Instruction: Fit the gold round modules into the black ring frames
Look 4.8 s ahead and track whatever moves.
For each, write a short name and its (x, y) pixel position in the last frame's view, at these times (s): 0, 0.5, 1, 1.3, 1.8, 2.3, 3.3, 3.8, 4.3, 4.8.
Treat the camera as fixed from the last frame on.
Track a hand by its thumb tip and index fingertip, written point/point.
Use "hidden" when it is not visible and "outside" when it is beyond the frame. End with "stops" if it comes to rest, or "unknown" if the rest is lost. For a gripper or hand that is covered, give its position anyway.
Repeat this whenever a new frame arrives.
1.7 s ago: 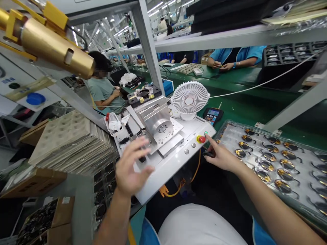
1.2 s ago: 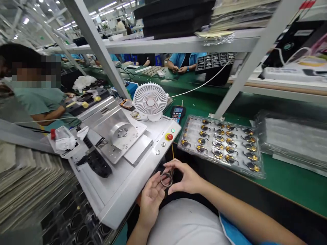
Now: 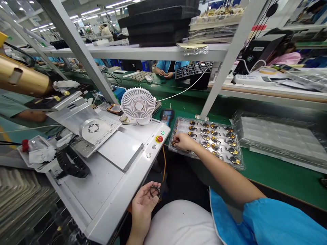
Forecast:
black ring frame: (154, 192) (154, 199) (152, 205) (146, 201) (158, 203) (159, 202) (146, 195) (147, 199) (149, 197) (151, 199)
gold round module: (175, 140) (154, 182) (152, 186) (144, 176) (148, 184) (151, 177) (152, 187) (146, 198) (148, 196) (150, 198)
left hand: (155, 194)/(151, 183) (151, 210)/(155, 176) (151, 217)/(152, 180) (144, 212)/(146, 177) (165, 212)/(144, 181) (169, 216)/(153, 183) (151, 205)/(142, 187) (152, 210)/(142, 190) (153, 210)/(142, 190) (156, 208)/(145, 192)
right hand: (176, 145)/(174, 144) (161, 183)/(153, 183) (156, 178)/(155, 185) (141, 149)/(147, 149) (144, 173)/(147, 172) (150, 180)/(152, 178) (150, 189)/(157, 187) (147, 200)/(153, 189) (148, 199)/(152, 186) (145, 203)/(155, 196)

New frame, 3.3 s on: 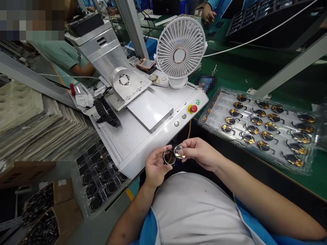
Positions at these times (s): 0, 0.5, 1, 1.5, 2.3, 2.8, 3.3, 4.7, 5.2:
black ring frame: (169, 157) (170, 161) (172, 160) (174, 162) (171, 165) (153, 155) (162, 152) hidden hidden
gold round module: (179, 152) (171, 161) (173, 159) (174, 162) (171, 165) (153, 155) (162, 152) hidden hidden
left hand: (173, 167)/(166, 149) (174, 171)/(166, 152) (175, 172)/(166, 152) (176, 171)/(168, 154) (172, 171)/(165, 159) (154, 159)/(152, 148) (168, 157)/(151, 139) (183, 166)/(179, 153) (114, 160)/(114, 154)
right hand: (176, 154)/(181, 154) (171, 162)/(178, 154) (172, 161)/(177, 152) (169, 164)/(177, 161) (166, 167)/(175, 161) (168, 116)/(175, 118) (160, 140)/(172, 142) unknown

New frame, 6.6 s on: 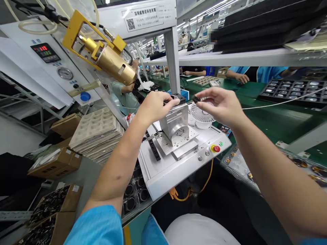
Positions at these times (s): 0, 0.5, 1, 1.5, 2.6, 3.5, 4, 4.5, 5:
black ring frame: (196, 100) (222, 154) (226, 157) (207, 190) (209, 194) (203, 196) (197, 195) (207, 202) (208, 204)
gold round module: (270, 148) (270, 148) (270, 148) (270, 148) (245, 164) (203, 184) (196, 171) (198, 172) (204, 174)
left hand: (177, 103)/(173, 104) (177, 120)/(172, 103) (187, 179)/(188, 162) (207, 197)/(204, 181) (214, 205)/(210, 182) (204, 205)/(202, 177) (199, 204)/(194, 172) (211, 214)/(199, 176) (214, 221)/(206, 183)
right hand: (195, 105)/(196, 99) (220, 154)/(219, 142) (219, 159)/(219, 146) (207, 208)/(205, 178) (244, 159)/(240, 159) (210, 180)/(208, 183) (195, 141)/(200, 142) (199, 175)/(198, 172) (203, 174)/(204, 176)

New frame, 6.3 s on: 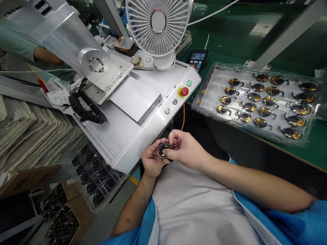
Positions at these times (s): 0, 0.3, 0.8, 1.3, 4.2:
black ring frame: (165, 150) (166, 151) (167, 151) (155, 146) hidden
gold round module: (165, 150) (166, 151) (167, 151) (155, 146) hidden
left hand: (169, 160)/(158, 142) (170, 162)/(158, 142) (172, 160)/(159, 144) (159, 153)/(149, 140) (86, 166)/(89, 162)
right hand: (164, 153)/(171, 144) (164, 154)/(172, 144) (159, 155)/(170, 148) (150, 145)/(162, 138) (105, 22)/(111, 16)

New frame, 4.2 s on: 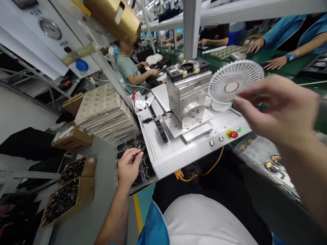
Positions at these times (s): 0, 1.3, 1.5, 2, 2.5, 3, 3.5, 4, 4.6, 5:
black ring frame: (187, 66) hidden hidden hidden (209, 173) (209, 176) (221, 184) (206, 181) (204, 182) (213, 187)
gold round module: (297, 144) (297, 144) (297, 144) (297, 144) (297, 144) (297, 144) (242, 165) (213, 170) (202, 153) (210, 153)
black ring frame: (138, 152) (189, 67) (189, 64) (189, 64) hidden hidden hidden hidden hidden hidden
left hand: (141, 153)/(141, 151) (201, 93)/(191, 71) (198, 96)/(191, 67) (203, 170)/(204, 161) (210, 178)/(207, 165) (210, 183)/(207, 169) (223, 195)/(220, 166) (208, 188)/(206, 162) (208, 195)/(196, 156) (214, 197)/(211, 166)
right hand: (225, 94)/(228, 92) (242, 134)/(245, 120) (233, 149)/(236, 130) (228, 159)/(230, 139) (237, 158)/(237, 147) (292, 144)/(288, 145) (236, 159)/(229, 153) (214, 166)/(212, 170) (209, 128)/(218, 129) (207, 156)/(202, 153)

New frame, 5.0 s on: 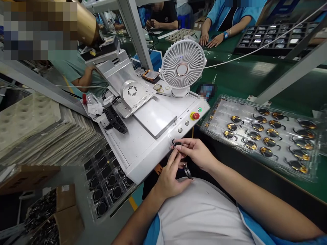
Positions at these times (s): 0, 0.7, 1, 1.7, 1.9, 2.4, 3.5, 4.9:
black ring frame: (188, 173) (183, 171) (174, 165) (175, 167) (175, 167) (174, 166) (171, 161) (173, 165)
gold round module: (176, 144) (182, 147) (183, 158) (176, 166) (176, 167) (175, 166) (171, 162) (171, 166)
left hand: (191, 181)/(183, 154) (186, 180)/(184, 156) (178, 175)/(172, 157) (178, 177)/(169, 159) (178, 178)/(169, 160) (177, 177)/(167, 159) (178, 168)/(168, 152) (175, 170)/(174, 163)
right hand: (175, 147)/(173, 144) (178, 152)/(183, 150) (178, 160)/(184, 159) (174, 169)/(181, 160) (174, 169)/(181, 159) (168, 170)/(178, 161) (171, 122)/(180, 126) unknown

